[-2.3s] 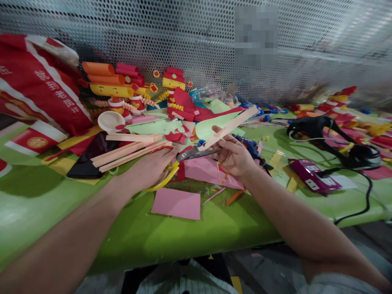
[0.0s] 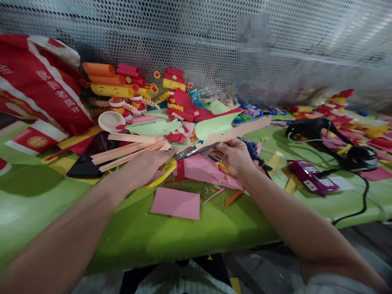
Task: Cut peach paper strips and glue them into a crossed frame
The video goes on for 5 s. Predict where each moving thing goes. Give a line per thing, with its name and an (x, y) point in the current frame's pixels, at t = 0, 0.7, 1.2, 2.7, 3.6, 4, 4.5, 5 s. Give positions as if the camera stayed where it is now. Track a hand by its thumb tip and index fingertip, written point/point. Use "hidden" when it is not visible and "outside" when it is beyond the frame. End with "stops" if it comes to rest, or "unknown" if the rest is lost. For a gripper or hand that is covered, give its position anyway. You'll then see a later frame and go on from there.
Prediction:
peach paper strip: (235, 132) (233, 134) (230, 137) (227, 135) (220, 140) (219, 140) (217, 137) (213, 141)
left hand: (164, 164)/(176, 151) (166, 165)/(177, 152) (170, 166)/(181, 151) (167, 165)/(178, 154) (171, 166)/(180, 159) (171, 166)/(178, 162) (168, 163)/(175, 159) (168, 166)/(171, 167)
right hand: (217, 145)/(219, 144) (215, 146)/(216, 144) (211, 151)/(212, 148) (218, 144)/(217, 142) (212, 150)/(211, 147) (213, 150)/(212, 148) (218, 143)/(217, 142) (213, 148)/(211, 147)

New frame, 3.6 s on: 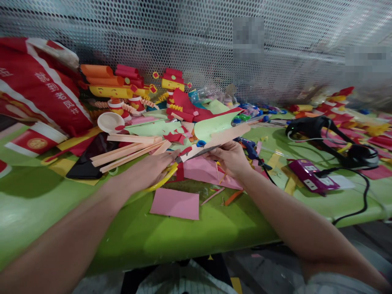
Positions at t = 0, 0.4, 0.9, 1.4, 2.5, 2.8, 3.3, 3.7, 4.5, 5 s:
peach paper strip: (219, 140) (218, 140) (216, 137) (212, 141) (212, 141) (210, 140) (207, 143) (206, 145) (206, 145) (203, 144)
left hand: (170, 166)/(179, 159) (170, 166)/(178, 163) (167, 164)/(175, 160) (168, 167)/(171, 168) (167, 167)/(166, 174) (166, 166)/(164, 173) (169, 168)/(172, 167) (167, 168)/(176, 163) (170, 166)/(170, 172) (168, 166)/(168, 168)
right hand: (211, 150)/(210, 147) (211, 150)/(211, 148) (216, 143)/(215, 142) (211, 148)/(210, 147) (212, 149)/(210, 147) (216, 145)/(215, 143) (213, 149)/(212, 147) (212, 151)/(211, 148) (212, 151)/(211, 149) (215, 146)/(214, 146)

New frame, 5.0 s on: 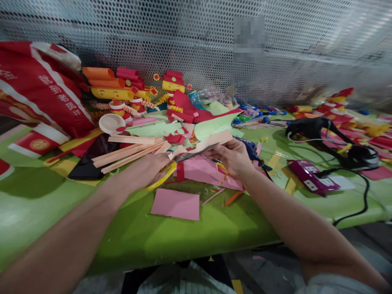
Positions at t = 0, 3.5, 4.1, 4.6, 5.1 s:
peach paper strip: (203, 145) (193, 156) (193, 155) (193, 155) (194, 152)
right hand: (215, 147)/(215, 146) (204, 158)/(204, 158) (203, 159)/(203, 157) (203, 157)/(203, 157) (208, 149)/(208, 149)

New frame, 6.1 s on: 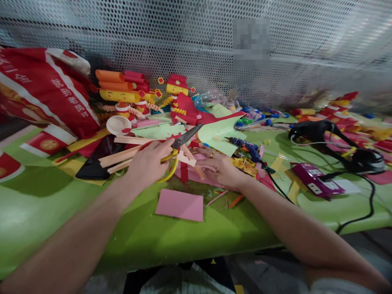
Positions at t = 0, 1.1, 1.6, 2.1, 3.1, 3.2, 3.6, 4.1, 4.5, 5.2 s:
scissors with red and yellow handles: (178, 144) (129, 132) (143, 135) (155, 150) (154, 160) stops
peach paper strip: (194, 163) (208, 177) (208, 177) (208, 177) (208, 177) (208, 177) (204, 151) (204, 145) (196, 141) (185, 134)
long peach paper strip: (163, 155) (163, 155) (163, 155) (170, 162) (205, 135) (199, 132) (197, 133) (201, 136) (144, 87) (58, 58)
left hand: (169, 158)/(173, 140) (131, 142)/(127, 130) (144, 145)/(143, 131) (155, 155)/(160, 147) (187, 166)/(183, 170) (184, 163)/(180, 166) (183, 163)/(178, 165) (186, 167)/(182, 170) (150, 132)/(147, 136) (106, 108)/(99, 115)
right hand: (203, 170)/(190, 168) (203, 163)/(198, 164) (167, 160)/(158, 160) (182, 151)/(177, 153) (196, 153)/(198, 156) (199, 160)/(202, 163) (202, 146)/(206, 151) (205, 145)/(209, 146) (193, 139)/(200, 140) (154, 144)/(153, 144)

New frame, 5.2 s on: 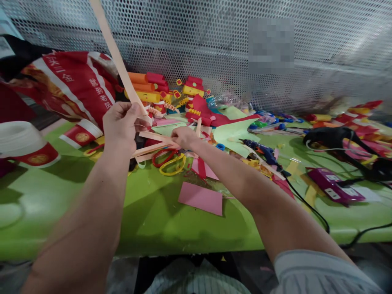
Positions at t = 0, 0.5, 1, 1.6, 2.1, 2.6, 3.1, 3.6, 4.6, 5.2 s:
long peach paper strip: (118, 59) (128, 61) (148, 67) (160, 73) (209, 113) (226, 117) (238, 127) (245, 130) (231, 120) (240, 130)
peach paper strip: (158, 137) (197, 123) (219, 125) stops
bundle of peach paper strips: (154, 148) (154, 148) (159, 147) (174, 114) (202, 131) (210, 137) (223, 148) (233, 147) (245, 149) (225, 162)
left hand: (141, 104)/(136, 110) (146, 108)/(143, 113) (158, 114)/(152, 118) (164, 118)/(160, 122) (199, 147)/(194, 149) (209, 156)/(203, 159) (218, 166)/(212, 170) (226, 170)/(217, 173) (218, 159)/(209, 158) (220, 167)/(210, 168)
right hand: (174, 140)/(171, 140) (202, 125)/(199, 123) (170, 145)/(169, 143) (185, 130)/(184, 130) (203, 146)/(206, 143) (202, 155)/(204, 159) (206, 154)/(207, 154) (211, 148)/(214, 147) (223, 141)/(223, 138) (226, 136)/(224, 141)

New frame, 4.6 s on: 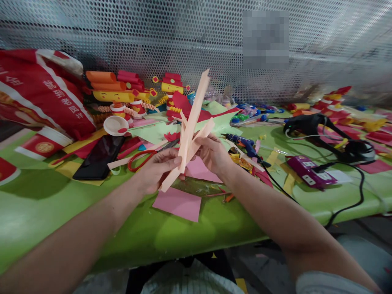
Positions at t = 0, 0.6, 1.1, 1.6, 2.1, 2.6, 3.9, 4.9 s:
long peach paper strip: (194, 119) (207, 129) (190, 121) (188, 121) (188, 127) (192, 125) (195, 131) (182, 121)
bundle of peach paper strips: (188, 154) (184, 166) (177, 170) (174, 170) (170, 175) (199, 200) (192, 206) (171, 175)
left hand: (186, 161)/(180, 161) (192, 169)/(183, 171) (182, 158)/(178, 157) (179, 155)/(178, 155) (178, 154)/(175, 155) (182, 158)/(176, 161) (187, 161)/(182, 167) (178, 159)/(179, 161)
right hand: (195, 141)/(196, 138) (199, 135)/(199, 140) (191, 141)/(196, 140) (189, 141)/(189, 129) (188, 145)/(191, 135) (187, 144)/(190, 146) (183, 150)/(184, 150) (191, 140)/(189, 135)

